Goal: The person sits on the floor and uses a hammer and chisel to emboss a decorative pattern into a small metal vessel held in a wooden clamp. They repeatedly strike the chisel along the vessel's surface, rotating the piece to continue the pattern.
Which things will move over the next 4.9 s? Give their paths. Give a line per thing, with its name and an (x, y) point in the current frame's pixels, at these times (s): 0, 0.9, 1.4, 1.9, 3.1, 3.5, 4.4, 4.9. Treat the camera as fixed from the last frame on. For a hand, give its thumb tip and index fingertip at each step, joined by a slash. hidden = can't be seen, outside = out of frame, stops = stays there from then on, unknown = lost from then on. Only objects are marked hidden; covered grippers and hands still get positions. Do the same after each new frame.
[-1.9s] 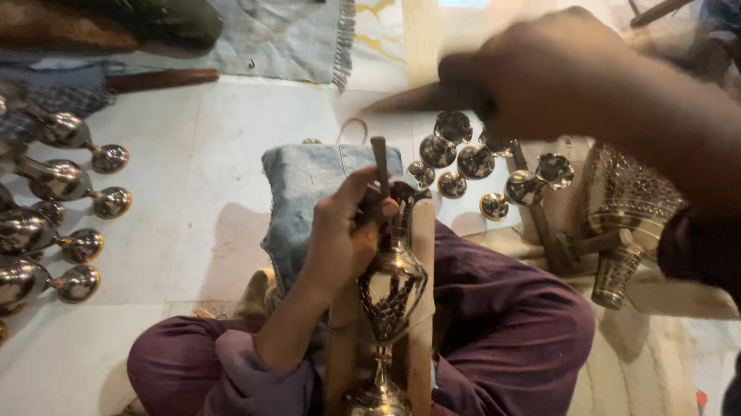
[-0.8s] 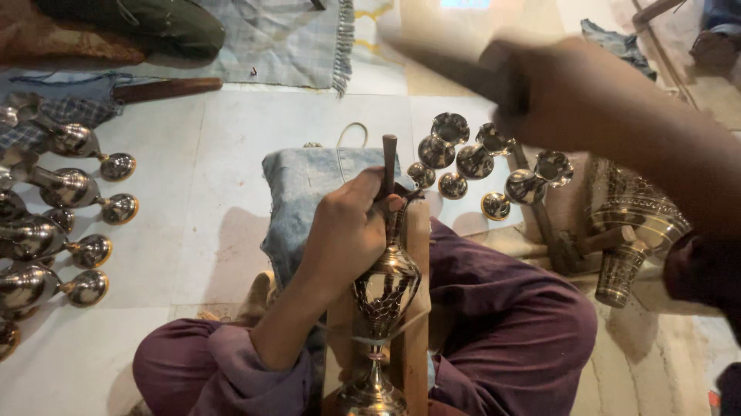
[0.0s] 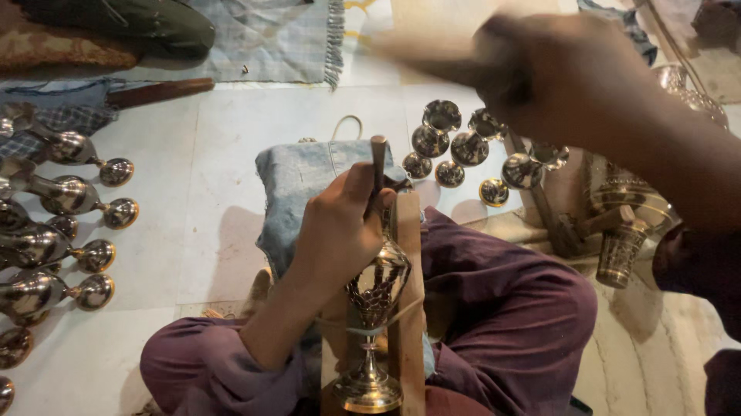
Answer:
wooden mallet stick: (452, 67) (456, 121) (337, 158) (383, 89) (400, 58) (389, 80) (455, 60) (441, 92)
metal chisel: (377, 173) (374, 168) (311, 186) (335, 180) (366, 167) (348, 174) (380, 165) (370, 169)
left hand: (392, 193)/(380, 164) (381, 182)/(377, 170) (334, 185)/(317, 179) (368, 192)/(354, 191) (387, 197)/(379, 184) (375, 193)/(356, 193) (382, 193)/(380, 175) (379, 199)/(375, 185)
right hand: (500, 93)/(499, 72) (490, 161)/(484, 132) (372, 195)/(374, 158) (452, 116)/(442, 86) (458, 95)/(435, 61) (456, 73)/(428, 48) (488, 117)/(493, 77) (493, 123)/(496, 89)

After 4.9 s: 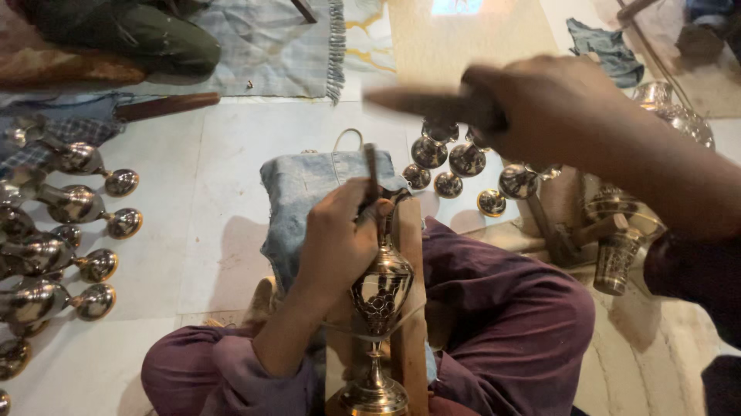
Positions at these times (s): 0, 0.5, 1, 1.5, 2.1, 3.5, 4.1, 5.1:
wooden mallet stick: (440, 105) (448, 83) (460, 128) (456, 72) (376, 155) (387, 60) (435, 109) (406, 84)
metal chisel: (373, 178) (377, 185) (402, 177) (384, 180) (313, 197) (359, 179) (379, 179) (362, 181)
left hand: (381, 207)/(377, 193) (388, 208)/(377, 195) (399, 210)/(388, 202) (383, 211)/(378, 200) (343, 204)/(329, 196) (383, 206)/(370, 195) (386, 210)/(379, 192) (378, 211)/(372, 198)
right hand: (490, 135)/(492, 102) (480, 122)/(482, 84) (502, 149)/(497, 122) (463, 131)/(469, 84) (383, 205)/(389, 167) (478, 116)/(446, 81) (487, 123)/(475, 93) (455, 118)/(446, 84)

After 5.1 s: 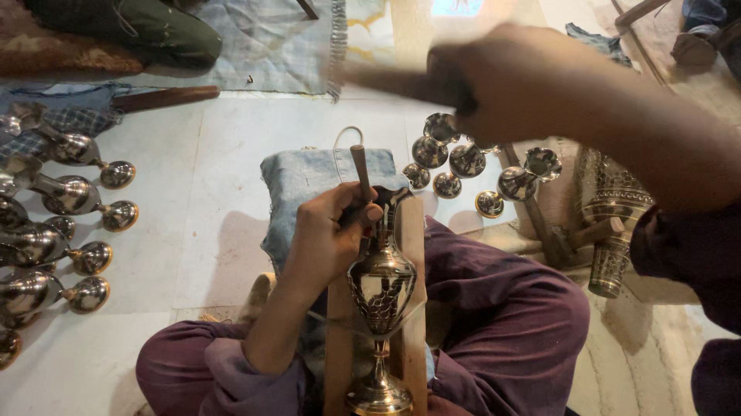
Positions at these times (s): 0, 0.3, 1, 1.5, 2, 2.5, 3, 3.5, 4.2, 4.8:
wooden mallet stick: (411, 83) (415, 44) (410, 108) (443, 69) (459, 120) (452, 102) (437, 119) (397, 160) (389, 109) (396, 76)
metal chisel: (364, 179) (361, 179) (360, 186) (375, 179) (394, 180) (378, 180) (380, 179) (312, 194) (342, 189) (366, 179)
left hand: (379, 209)/(373, 196) (378, 208)/(373, 196) (385, 203)/(366, 196) (383, 207)/(377, 186) (394, 214)/(386, 192) (386, 210)/(372, 189) (389, 210)/(370, 194) (349, 206)/(324, 194) (372, 201)/(348, 203) (385, 203)/(371, 187)
right hand: (459, 118)/(451, 85) (446, 114)/(448, 67) (485, 109)/(461, 81) (480, 121)/(483, 94) (483, 149)/(483, 116) (476, 149)/(482, 108) (473, 148)/(464, 116) (383, 215)/(384, 168) (450, 138)/(435, 102) (478, 121)/(448, 86)

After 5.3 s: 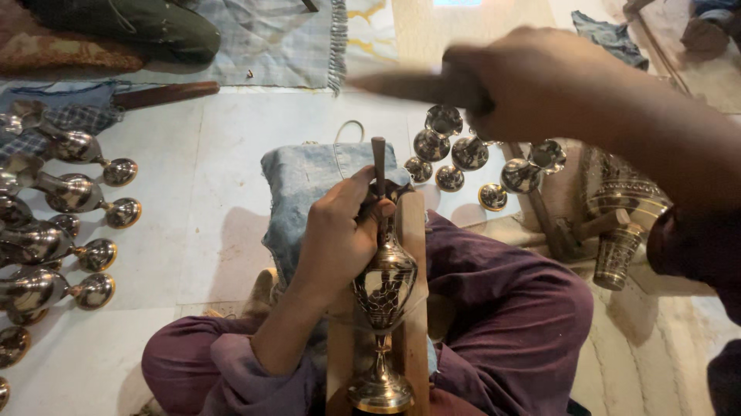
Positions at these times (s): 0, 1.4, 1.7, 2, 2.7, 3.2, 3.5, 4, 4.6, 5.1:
wooden mallet stick: (423, 87) hidden hidden hidden hidden hidden hidden hidden (446, 329) (488, 259)
metal chisel: (380, 172) (303, 289) (307, 305) (311, 327) (378, 305) (345, 268) (345, 272) (333, 291) (427, 276) (431, 274)
small engraved brass vase: (384, 283) (386, 258) (386, 256) (373, 216) (380, 249) (380, 249) (382, 265) (386, 272) stops
thin holding strap: (382, 332) (378, 318) (381, 333) (391, 355) (399, 335) (382, 290) (405, 296) stops
left hand: (392, 203)/(377, 167) (349, 313)/(343, 284) (357, 327)/(353, 300) (362, 376)/(378, 346) (373, 320)/(384, 294) (354, 274)/(355, 254) (349, 286)/(338, 270) (331, 311)/(330, 288) (401, 298)/(419, 268) (400, 299)/(415, 272)
right hand: (475, 122)/(461, 85) (399, 211)/(402, 210) (376, 200)/(381, 193) (387, 281)/(371, 244) (416, 336)/(416, 300) (408, 281)/(414, 269) (402, 342)/(406, 327) (438, 279)/(444, 257) (416, 291)/(407, 291) (493, 329)/(495, 278)

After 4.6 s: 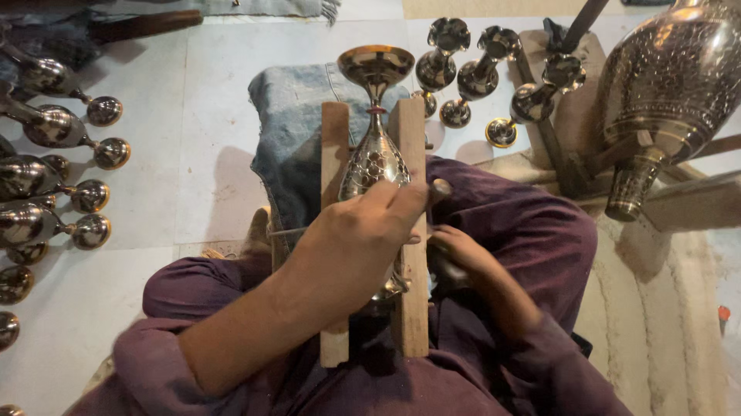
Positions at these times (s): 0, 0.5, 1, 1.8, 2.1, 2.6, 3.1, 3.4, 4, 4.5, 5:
wooden mallet stick: (449, 270) (494, 197) (507, 162) (471, 135) (508, 133) (483, 110) (502, 104) (458, 133) (484, 66) (437, 106) (434, 97)
metal chisel: (428, 196) (433, 193) (432, 163) (389, 168) (379, 167) (380, 179) (383, 174) (381, 174) (345, 197) (361, 182) (345, 185)
left hand: (400, 222)/(419, 187) (400, 222)/(415, 191) (416, 200)/(416, 177) (380, 200)/(380, 178) (377, 202)/(369, 178) (380, 213)/(372, 183) (378, 210)/(374, 180) (377, 212)/(373, 175) (355, 207)/(358, 170) (362, 212)/(362, 182) (362, 214)/(353, 191)
right hand: (418, 232)/(410, 234) (498, 267)/(501, 217) (535, 216)/(534, 157) (533, 173)/(525, 107) (524, 162)/(503, 110) (524, 167)/(509, 102) (514, 166)/(519, 96) (515, 155)/(502, 100) (518, 143)/(520, 56) (514, 137)/(496, 70) (500, 119)/(461, 72)

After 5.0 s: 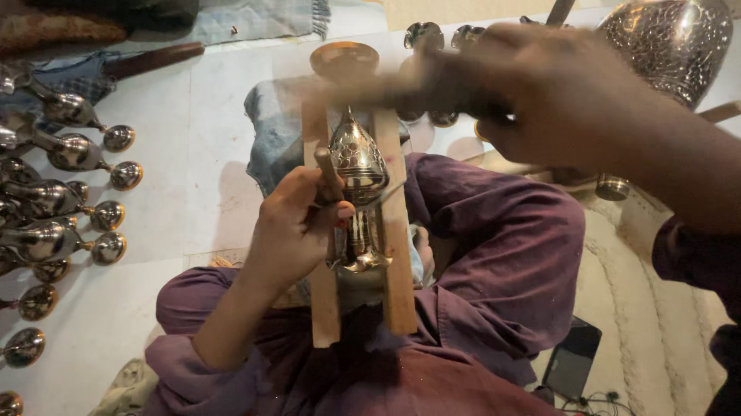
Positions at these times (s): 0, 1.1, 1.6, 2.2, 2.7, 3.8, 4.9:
wooden mallet stick: (405, 90) (369, 79) (362, 102) (494, 142) (531, 110) (511, 120) (473, 125)
metal chisel: (331, 179) (328, 184) (313, 188) (425, 129) (428, 124) (401, 152) (396, 139)
left hand: (350, 206)/(339, 185) (348, 206)/(338, 192) (331, 201)/(321, 188) (420, 167)/(417, 127) (408, 162)/(412, 126) (393, 184)/(380, 159) (375, 174)/(370, 148)
right hand: (471, 105)/(425, 64) (462, 94)/(397, 31) (454, 79)/(398, 51) (490, 210)/(498, 174) (500, 176)/(520, 148) (513, 149)/(538, 114) (488, 148)/(512, 113)

